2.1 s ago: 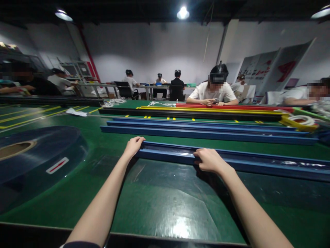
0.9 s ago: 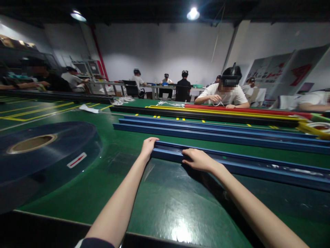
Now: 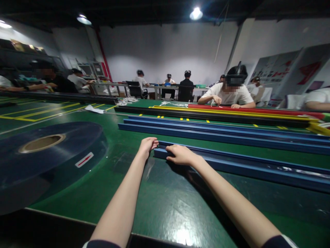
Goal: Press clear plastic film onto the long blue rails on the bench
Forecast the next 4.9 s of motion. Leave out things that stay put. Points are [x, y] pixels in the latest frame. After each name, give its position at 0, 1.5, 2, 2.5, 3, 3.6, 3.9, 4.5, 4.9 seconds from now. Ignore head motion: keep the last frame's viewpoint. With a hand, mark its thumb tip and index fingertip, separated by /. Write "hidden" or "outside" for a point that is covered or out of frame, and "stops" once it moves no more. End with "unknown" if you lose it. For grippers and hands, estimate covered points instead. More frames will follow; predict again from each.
long blue channel rail: [237, 162] [262, 167] [256, 165] [245, 159] [241, 158] [232, 152] [226, 148] [224, 145] [221, 143]
left hand: [157, 139]/[157, 140] [206, 163]/[203, 160] [189, 155]/[187, 155] [177, 150]/[175, 148] [200, 152]/[197, 152] [182, 144]/[180, 146] [181, 142]/[177, 143] [180, 139]/[177, 140] [180, 137]/[177, 138]
right hand: [167, 159]/[167, 155] [247, 169]/[250, 168] [231, 164]/[233, 163] [207, 156]/[207, 153] [256, 161]/[258, 162] [233, 153]/[236, 153] [226, 148]/[228, 147] [222, 145]/[224, 145] [220, 143]/[221, 144]

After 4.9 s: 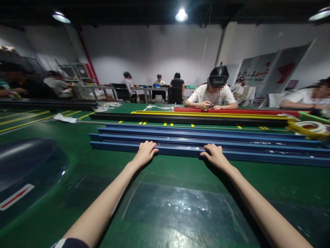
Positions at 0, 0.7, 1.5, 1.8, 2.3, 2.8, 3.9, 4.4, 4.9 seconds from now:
long blue channel rail: [204, 151] [200, 146] [203, 143] stops
long blue channel rail: [197, 131] [197, 131] [197, 131] [197, 131] [198, 131] [197, 132] [197, 127] [196, 126] [199, 145]
left hand: [158, 149]/[156, 150] [159, 147]/[156, 148] [160, 142]/[156, 143] [160, 137]/[157, 142] [169, 125]/[168, 127] [169, 128]/[167, 130] [168, 123]/[167, 124] [166, 122]/[165, 124] [168, 139]/[168, 142]
right hand: [201, 153]/[203, 153] [200, 148]/[202, 150] [197, 145]/[199, 146] [197, 144]/[199, 146] [207, 128]/[207, 129] [204, 130]/[203, 132] [203, 126]/[203, 127] [211, 124]/[209, 125] [224, 143]/[223, 145]

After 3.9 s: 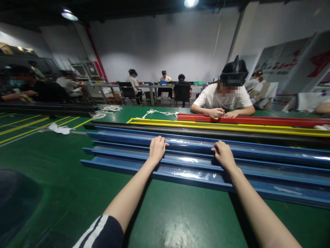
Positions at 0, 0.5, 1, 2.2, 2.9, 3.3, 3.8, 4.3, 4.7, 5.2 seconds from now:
long blue channel rail: [204, 145] [203, 150] [205, 181] [190, 188] [162, 184] [141, 180] [144, 177] [145, 175] stops
left hand: [167, 143]/[166, 143] [162, 149]/[161, 150] [160, 185]/[161, 185] [146, 193]/[144, 191] [152, 196]/[153, 196] [129, 190]/[131, 187] [178, 211]/[181, 195] [176, 212]/[181, 197] stops
right hand: [213, 148]/[212, 149] [225, 156]/[222, 155] [247, 201]/[245, 201] [213, 204]/[213, 207] [176, 204]/[172, 197] [228, 210]/[229, 207] [231, 212]/[233, 207] [232, 215]/[233, 206] [233, 216]/[233, 206] [235, 217]/[233, 205]

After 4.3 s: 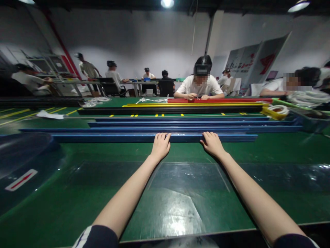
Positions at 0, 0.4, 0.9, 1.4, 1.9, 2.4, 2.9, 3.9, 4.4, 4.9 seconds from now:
long blue channel rail: [144, 136] [144, 137] [144, 136] [137, 135] [137, 136] [123, 140] [119, 139] [114, 139] stops
left hand: [169, 142]/[171, 134] [169, 142]/[171, 134] [169, 142]/[171, 134] [168, 141]/[171, 134] [171, 138]/[169, 137] [176, 143]/[173, 143] [170, 140]/[170, 142] [176, 143]/[174, 142] stops
right hand: [201, 140]/[202, 137] [202, 140]/[202, 137] [203, 141]/[202, 136] [207, 136]/[210, 134] [204, 137]/[207, 139] [183, 149]/[182, 143] [200, 140]/[204, 141] [189, 145]/[192, 143] [195, 169]/[195, 163] [197, 173]/[196, 165]

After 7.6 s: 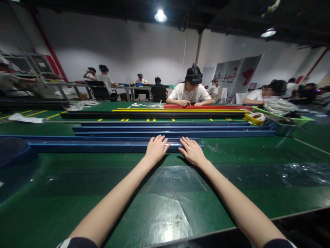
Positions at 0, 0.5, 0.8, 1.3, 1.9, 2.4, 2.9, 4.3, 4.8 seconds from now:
left hand: [169, 144]/[168, 140] [170, 146]/[169, 141] [167, 144]/[165, 141] [171, 148]/[171, 143] [169, 146]/[167, 143] [172, 148]/[171, 143] [172, 148]/[170, 145] [170, 146]/[166, 147] [170, 146]/[169, 143]
right hand: [179, 148]/[180, 140] [185, 144]/[186, 141] [191, 140]/[193, 145] [177, 151]/[177, 142] [193, 138]/[196, 144] [178, 149]/[180, 142] [184, 143]/[185, 145] [191, 139]/[193, 144] [186, 143]/[188, 146]

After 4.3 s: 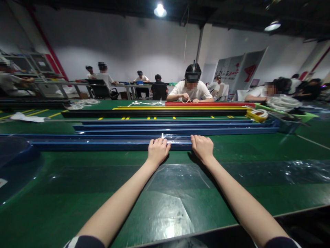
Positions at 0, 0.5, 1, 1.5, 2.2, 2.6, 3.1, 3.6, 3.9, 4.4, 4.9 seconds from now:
clear plastic film strip: [112, 141] [112, 141] [113, 141] [112, 140] [113, 140] [110, 141] [112, 141] [112, 141] [112, 140] [115, 141] [119, 140]
left hand: [170, 144]/[166, 145] [171, 144]/[170, 141] [173, 147]/[172, 143] [170, 144]/[167, 143] [173, 146]/[171, 143] [171, 146]/[171, 141] [171, 145]/[171, 140] [173, 146]/[172, 143] [173, 146]/[172, 141] [174, 148]/[174, 143] [187, 147]/[188, 143]
right hand: [192, 137]/[194, 142] [187, 141]/[189, 143] [179, 148]/[177, 142] [196, 136]/[199, 143] [184, 144]/[185, 145] [191, 138]/[193, 142] [183, 145]/[183, 142] [190, 138]/[192, 143] [182, 144]/[183, 144] [195, 137]/[193, 137] [208, 145]/[201, 141]

